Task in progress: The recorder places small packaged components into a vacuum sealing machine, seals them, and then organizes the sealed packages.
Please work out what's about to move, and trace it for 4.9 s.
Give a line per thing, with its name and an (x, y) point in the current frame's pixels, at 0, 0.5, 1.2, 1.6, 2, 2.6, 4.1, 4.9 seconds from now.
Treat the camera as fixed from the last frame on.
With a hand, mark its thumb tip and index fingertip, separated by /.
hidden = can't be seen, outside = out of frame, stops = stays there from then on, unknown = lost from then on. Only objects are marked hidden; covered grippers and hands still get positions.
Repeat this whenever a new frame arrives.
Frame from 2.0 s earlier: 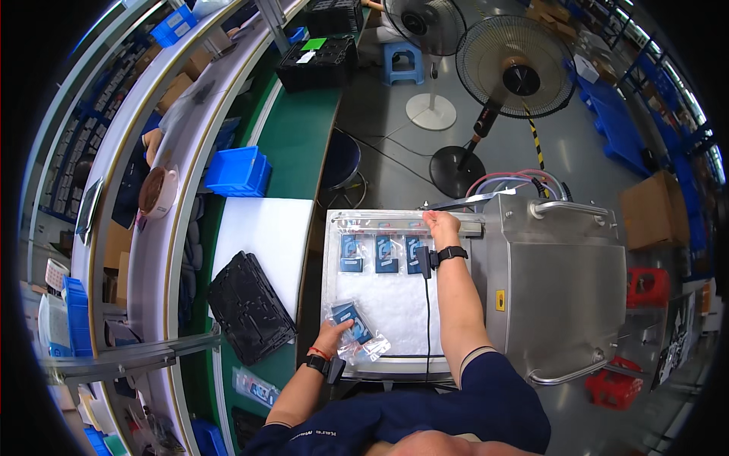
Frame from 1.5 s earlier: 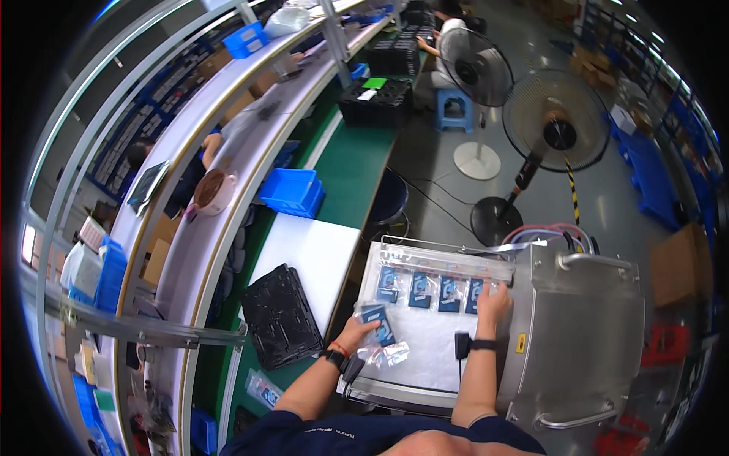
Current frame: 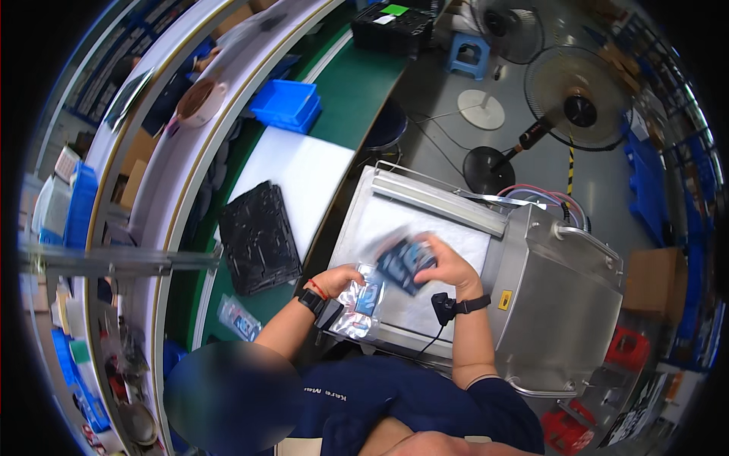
bunch of sealed battery packages: (361, 302) (329, 358) (240, 380) (205, 295) hidden hidden hidden hidden
set of four sealed battery packages: (402, 261) (301, 366) (207, 418) (188, 315) hidden hidden hidden hidden
blue L-shaped battery: hidden hidden (240, 404) (240, 404) (240, 404) (240, 404) (212, 405) (197, 420)
left hand: (364, 281)/(377, 279) (326, 335)/(345, 319) (238, 392)/(216, 371) (258, 424)/(257, 419) (302, 439)/(304, 438) (268, 424)/(268, 423) (230, 404)/(233, 403) (229, 413)/(233, 408)
right hand: (413, 279)/(409, 243) (346, 338)/(312, 312) (229, 372)/(226, 361) (182, 285)/(184, 281) (157, 314)/(158, 311) (189, 317)/(189, 313) (219, 383)/(216, 379) (209, 401)/(206, 398)

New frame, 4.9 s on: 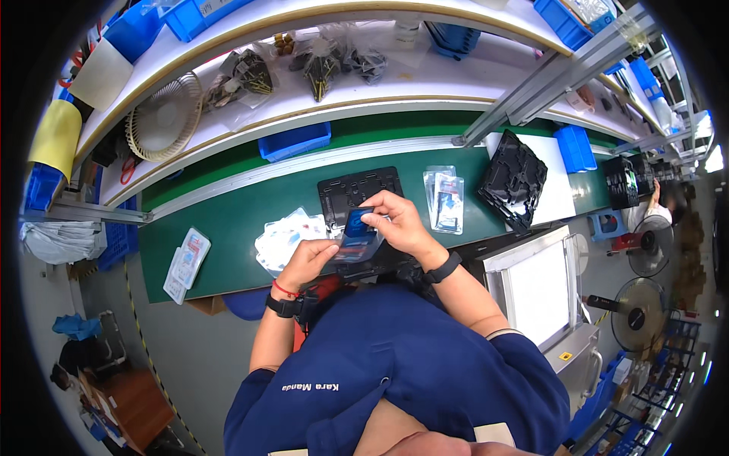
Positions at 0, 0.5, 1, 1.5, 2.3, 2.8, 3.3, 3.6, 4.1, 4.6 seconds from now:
black plastic tray: (360, 205) (360, 205) (364, 224) (426, 203) (512, 175) (515, 181) stops
blue L-shaped battery: (358, 225) (400, 227) (446, 202) hidden hidden hidden hidden hidden hidden hidden
clear printed pouch: (355, 244) (399, 219) (446, 199) stops
blue L-shaped battery: hidden hidden hidden hidden (371, 204) (379, 201) (386, 197) (372, 196) (361, 207) (381, 236)
clear printed pouch: hidden hidden hidden hidden hidden (303, 235) (305, 236) (287, 233) (351, 233) (381, 226)
left hand: (334, 248)/(341, 247) (354, 231)/(358, 223) (333, 252)/(324, 247) (382, 246)/(382, 228) (304, 253)/(300, 244) (308, 248)/(307, 247) (298, 237)/(300, 243) (282, 226)/(283, 232) (345, 238)/(339, 237) (350, 227)/(357, 217)
right hand: (365, 218)/(364, 212) (413, 206)/(404, 208) (418, 215)/(428, 204) (464, 228)/(470, 214) (512, 190)/(518, 184) (371, 197)/(377, 180) (389, 188)/(392, 177) (378, 187)/(380, 176) (364, 198)/(368, 183) (391, 210)/(383, 213)

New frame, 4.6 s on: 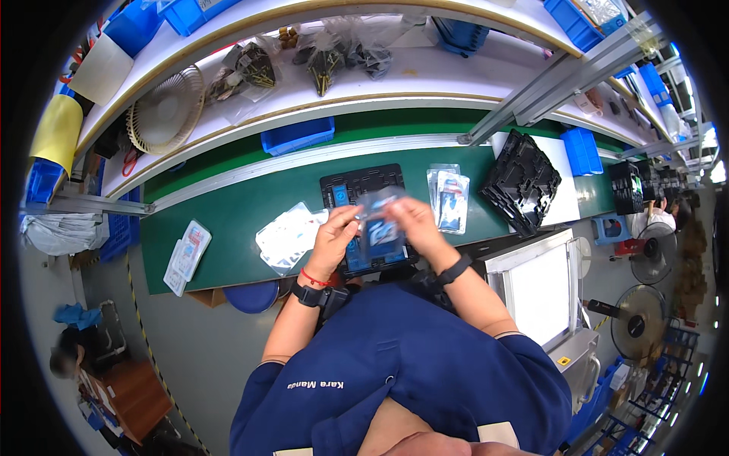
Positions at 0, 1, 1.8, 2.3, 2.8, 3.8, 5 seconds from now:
blue L-shaped battery: (382, 234) (443, 201) stops
clear printed pouch: (382, 223) (443, 198) stops
blue L-shaped battery: (389, 244) (389, 244) (339, 224) (328, 217) (379, 220) (375, 221) (348, 213)
clear printed pouch: hidden hidden hidden hidden (303, 232) (243, 217) (339, 202)
small white sticker: hidden hidden hidden (372, 239) (402, 161) (397, 166) (368, 225)
left hand: (350, 224)/(358, 214) (350, 249)/(345, 234) (348, 233)/(352, 225) (339, 225)/(344, 217) (330, 243)/(319, 223) (241, 218)/(245, 210) (295, 201)/(318, 182)
right hand: (392, 207)/(384, 210) (384, 232)/(386, 222) (367, 226)/(373, 228) (377, 237)/(383, 236) (385, 208)/(407, 169) (383, 211)/(401, 173) (374, 235)/(378, 225)

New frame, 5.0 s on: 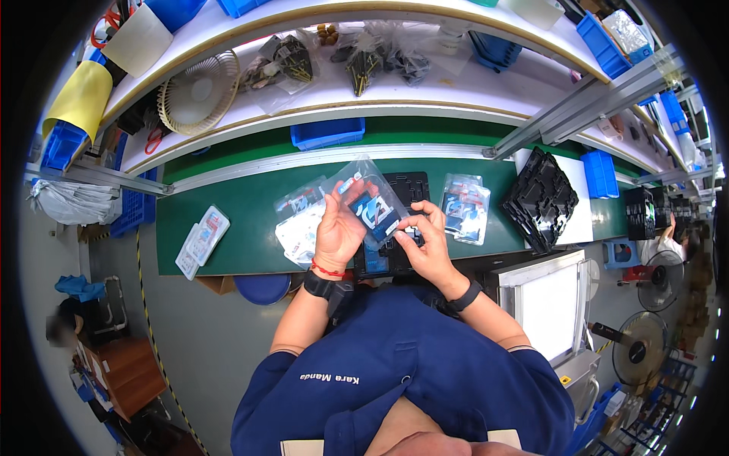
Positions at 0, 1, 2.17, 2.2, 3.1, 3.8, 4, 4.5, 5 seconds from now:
blue L-shaped battery: (375, 213) (467, 211) stops
clear printed pouch: (367, 202) (462, 206) stops
blue L-shaped battery: (365, 201) (365, 201) (365, 207) (362, 206) (354, 205) (359, 206) (366, 208) (408, 218) (401, 216)
small white sticker: hidden hidden hidden hidden hidden (403, 222) (418, 176) (438, 164) (426, 162)
left hand: (323, 196)/(347, 180) (341, 237)/(328, 216) (365, 226)/(371, 221) (365, 225)/(371, 220) (359, 223)/(364, 219) (356, 219)/(364, 218) (367, 224)/(371, 226) (334, 251)/(321, 235) (328, 254)/(327, 245)
right hand: (397, 237)/(402, 228) (477, 213)/(482, 208) (386, 201)/(387, 193) (393, 199)/(394, 193) (391, 226)/(395, 224) (396, 220)/(398, 217) (415, 198)/(423, 179) (416, 204)/(442, 170) (408, 204)/(431, 168)

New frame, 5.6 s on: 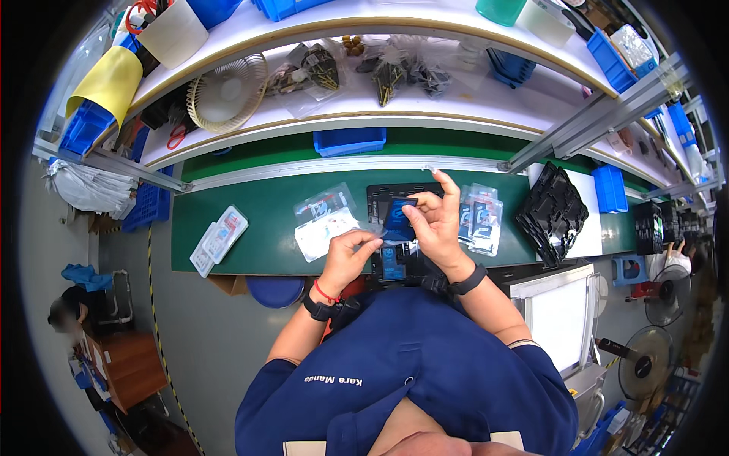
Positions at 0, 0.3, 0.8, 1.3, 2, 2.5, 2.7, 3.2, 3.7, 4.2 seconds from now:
blue L-shaped battery: (400, 219) (394, 231) (390, 211) (405, 214) (432, 220) (486, 221) stops
clear printed pouch: (385, 234) (392, 234) (379, 198) (397, 203) (428, 208) (486, 217) stops
blue L-shaped battery: (392, 263) (392, 263) (392, 263) (392, 263) (392, 263) (392, 263) (392, 263) (394, 262) (393, 222) (402, 219)
clear printed pouch: hidden hidden hidden hidden hidden hidden (327, 234) (328, 230) (336, 231) (375, 237)
small white sticker: (429, 169) (417, 178) (401, 227) (410, 231) hidden hidden hidden hidden hidden hidden
left hand: (378, 243)/(375, 238) (372, 223)/(389, 217) (334, 197)/(353, 177) (352, 194)/(373, 177) (389, 200)/(403, 187) (371, 250)/(362, 238) (348, 241)/(341, 224) (337, 242)/(334, 244) (343, 235)/(339, 241) (369, 248)/(361, 245)
right hand: (406, 210)/(433, 172) (403, 225)/(424, 183) (405, 234)/(409, 226) (436, 213)/(449, 206) (439, 228)/(440, 221) (440, 232)/(443, 226) (388, 262)/(391, 245) (394, 255)/(394, 241) (407, 215)/(406, 209) (413, 216)/(411, 208)

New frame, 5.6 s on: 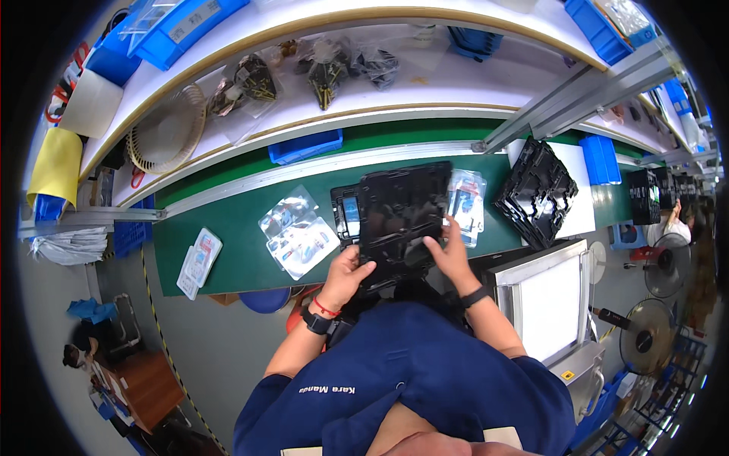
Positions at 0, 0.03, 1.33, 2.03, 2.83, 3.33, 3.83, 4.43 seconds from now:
black plastic tray: (403, 223) (407, 223) (534, 193) stops
blue L-shaped battery: hidden hidden (387, 209) (342, 228) (441, 225) (456, 213) stops
clear printed pouch: hidden hidden (304, 247) (316, 242) (445, 209) (457, 208) stops
blue L-shaped battery: hidden hidden (400, 257) (400, 257) (400, 257) (399, 259) (404, 268) (352, 248)
left hand: (373, 264)/(373, 252) (379, 267)/(379, 254) (311, 256)/(309, 258) (328, 249)/(320, 246) (326, 263)/(318, 241) (308, 258)/(307, 258) (288, 239)/(297, 240) (339, 262)/(331, 260)
right hand: (428, 240)/(443, 220) (433, 240)/(447, 218) (386, 205)/(385, 190) (365, 216)/(367, 205) (454, 189)/(451, 190) (395, 252)/(396, 237) (399, 264)/(401, 249) (373, 239)/(377, 230)

